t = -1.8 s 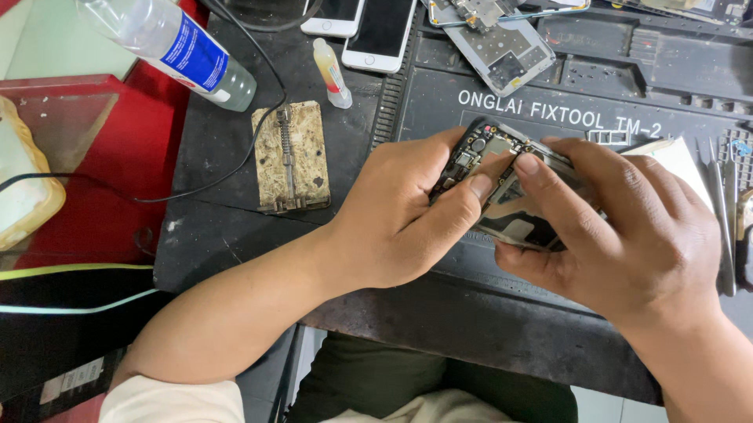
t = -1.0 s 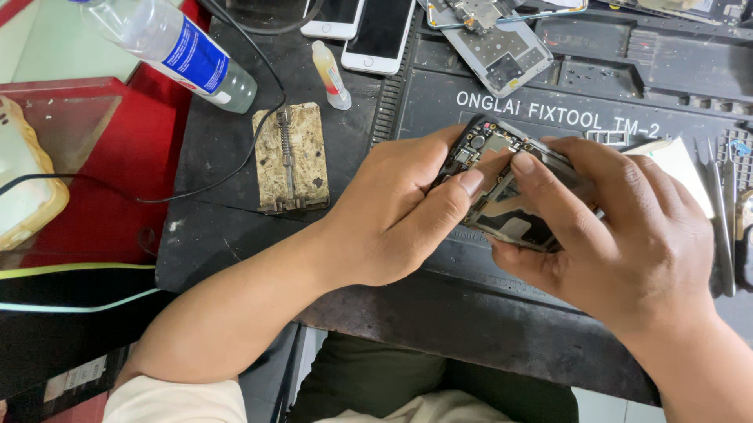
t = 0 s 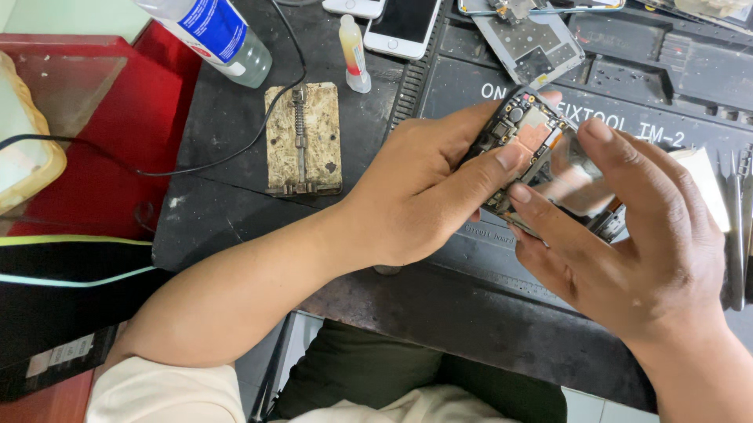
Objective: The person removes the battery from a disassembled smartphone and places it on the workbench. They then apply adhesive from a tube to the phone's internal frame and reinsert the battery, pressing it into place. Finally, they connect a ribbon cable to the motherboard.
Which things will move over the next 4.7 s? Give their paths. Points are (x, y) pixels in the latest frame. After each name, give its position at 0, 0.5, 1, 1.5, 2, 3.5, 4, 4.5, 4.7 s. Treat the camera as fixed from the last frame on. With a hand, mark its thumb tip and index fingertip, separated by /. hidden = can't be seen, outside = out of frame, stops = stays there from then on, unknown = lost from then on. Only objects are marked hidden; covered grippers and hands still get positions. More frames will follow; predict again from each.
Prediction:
disassembled smartphone: (544, 168) (537, 173) (533, 161) (539, 211) (569, 180) (589, 186) (591, 185) (549, 219) (544, 209)
left hand: (520, 151)/(552, 117) (518, 155)/(498, 175) (507, 139)/(521, 144) (550, 164)/(546, 140) (556, 166)/(564, 154) (562, 175)/(571, 180) (560, 190)/(579, 162) (574, 196)/(579, 148) (570, 192)/(567, 160)
right hand: (523, 224)/(522, 192) (518, 229)/(516, 195) (501, 222)/(507, 179) (556, 175)/(548, 175) (589, 169)/(595, 151) (602, 183)/(612, 174) (605, 180)/(613, 174) (554, 205)/(553, 192) (560, 210)/(567, 181)

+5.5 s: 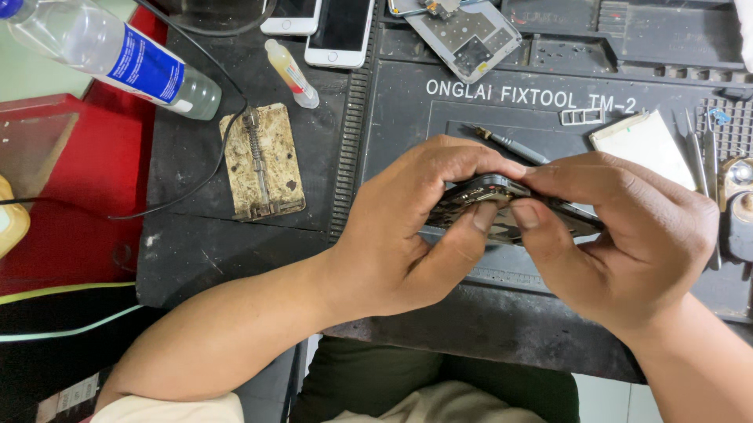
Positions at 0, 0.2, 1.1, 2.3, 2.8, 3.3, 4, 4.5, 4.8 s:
disassembled smartphone: (508, 209) (494, 206) (490, 217) (489, 212) (468, 225) (417, 243) (398, 257) (432, 226) (451, 202)
left hand: (483, 208)/(509, 167) (484, 201)/(508, 146) (484, 188)/(494, 127) (490, 195)/(500, 143) (489, 188)/(483, 144) (470, 208)/(469, 184) (441, 218)/(457, 169) (465, 219)/(471, 127) (472, 209)/(480, 124)
right hand: (531, 197)/(537, 177) (543, 194)/(534, 163) (536, 182)/(536, 188) (551, 181)/(562, 151) (520, 208)/(531, 181) (485, 221)/(498, 218) (479, 230)/(474, 229) (496, 207)/(498, 200) (505, 192)/(525, 192)

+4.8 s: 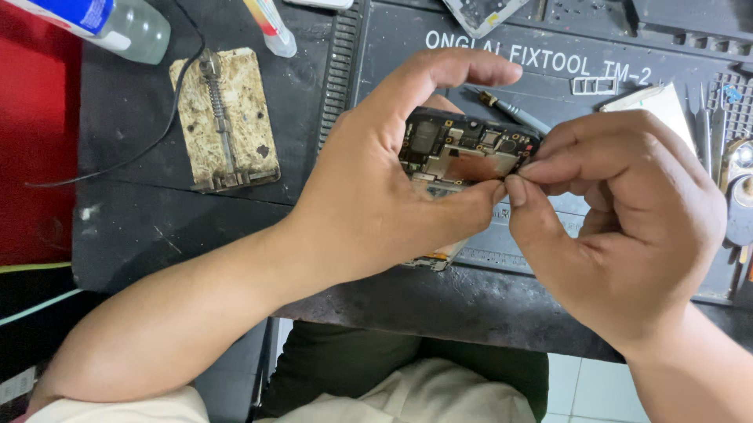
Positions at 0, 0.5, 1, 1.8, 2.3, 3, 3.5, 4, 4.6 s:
disassembled smartphone: (459, 176) (461, 171) (460, 148) (460, 150) (466, 150) (457, 150) (467, 137) (483, 106) (501, 96)
left hand: (490, 186)/(509, 80) (503, 192)/(511, 87) (483, 137)/(458, 58) (469, 134)/(438, 63) (479, 144)/(445, 71) (468, 124)/(441, 64) (456, 83)/(434, 29) (412, 53)/outside (402, 45)/outside
right hand: (518, 167)/(541, 168) (544, 185)/(564, 172) (453, 266)/(548, 88) (453, 197)/(500, 103) (450, 210)/(503, 105) (428, 217)/(484, 94) (434, 230)/(553, 57) (531, 149)/(572, 79) (568, 155)/(616, 49)

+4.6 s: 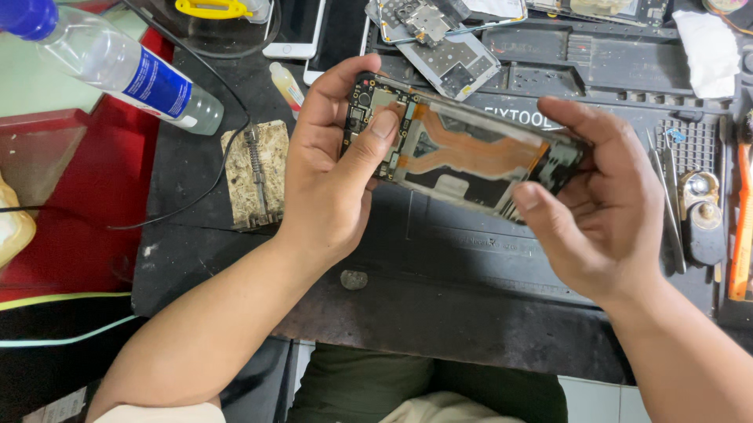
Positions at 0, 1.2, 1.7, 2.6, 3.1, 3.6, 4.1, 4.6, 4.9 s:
disassembled smartphone: (462, 149) (507, 124) (488, 142) (460, 201) (457, 208) (470, 220) stops
yellow adhesive tube: hidden hidden hidden outside outside outside (697, 346) (688, 334) (733, 288)
left hand: (387, 119)/(376, 65) (421, 147)/(441, 128) (417, 141)/(455, 126) (439, 170)/(436, 140) (443, 255)/(446, 158) (471, 251)/(490, 166) (686, 345)/(636, 307) (697, 271)/(585, 299) (596, 141)/(550, 151)
right hand: (518, 189)/(546, 113) (538, 202)/(615, 100) (469, 194)/(473, 185) outside outside outside (718, 313)/(669, 301) (675, 337)/(670, 312) (745, 330)/(751, 296)

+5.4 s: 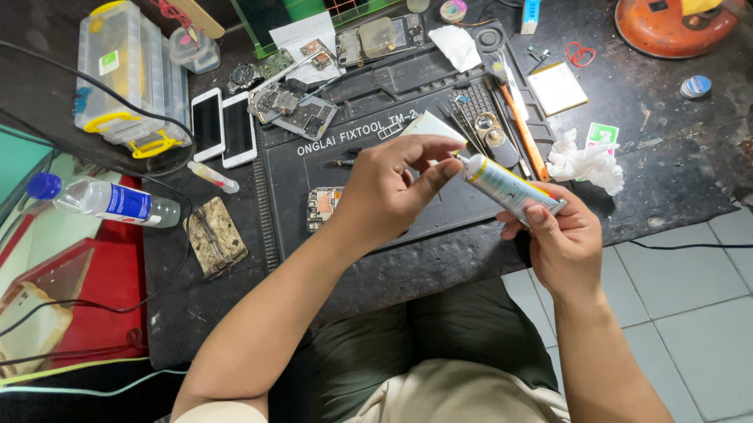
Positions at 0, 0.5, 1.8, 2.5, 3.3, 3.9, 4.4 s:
white phone battery with yellow edge: (431, 128) (431, 128) (431, 128) (446, 125) (264, 166) (275, 169) (281, 175)
yellow adhesive tube: (512, 190) (508, 185) (435, 126) (470, 71) (396, 179) (393, 179) (400, 181)
left hand: (452, 162)/(454, 145) (424, 143)/(424, 156) (272, 185)/(280, 206) (275, 184)/(289, 202) (231, 157)/(234, 145) (242, 158)/(246, 142) (258, 164)/(254, 152)
right hand: (539, 209)/(530, 185) (524, 212)/(502, 162) (423, 167)/(422, 121) (454, 114)/(455, 60) (392, 180)/(392, 168) (379, 178)/(387, 168) (384, 177)/(393, 168)

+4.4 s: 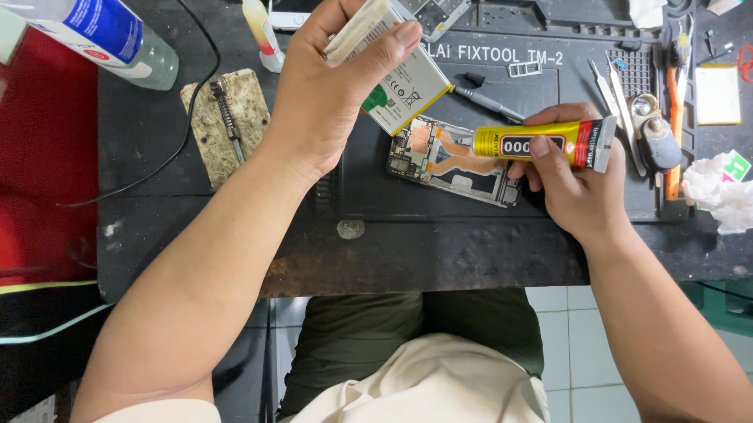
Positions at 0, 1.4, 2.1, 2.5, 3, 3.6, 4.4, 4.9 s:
yellow adhesive tube: (542, 145) (572, 154) (518, 173) (526, 169) (530, 167) (553, 186) (522, 182) (531, 181)
left hand: (408, 43)/(399, 17) (391, 33)/(383, 9) (387, 30)/(383, 10) (384, 29)/(381, 8) (386, 31)/(385, 11) (415, 247)/(434, 226) (414, 287)/(418, 268) (413, 288)/(415, 272)
right hand: (538, 133)/(534, 123) (572, 141)/(570, 134) (517, 163)/(512, 151) (523, 161)/(518, 148) (530, 160)/(527, 149) (555, 177)/(544, 164) (521, 177)/(510, 166) (529, 174)/(518, 167)

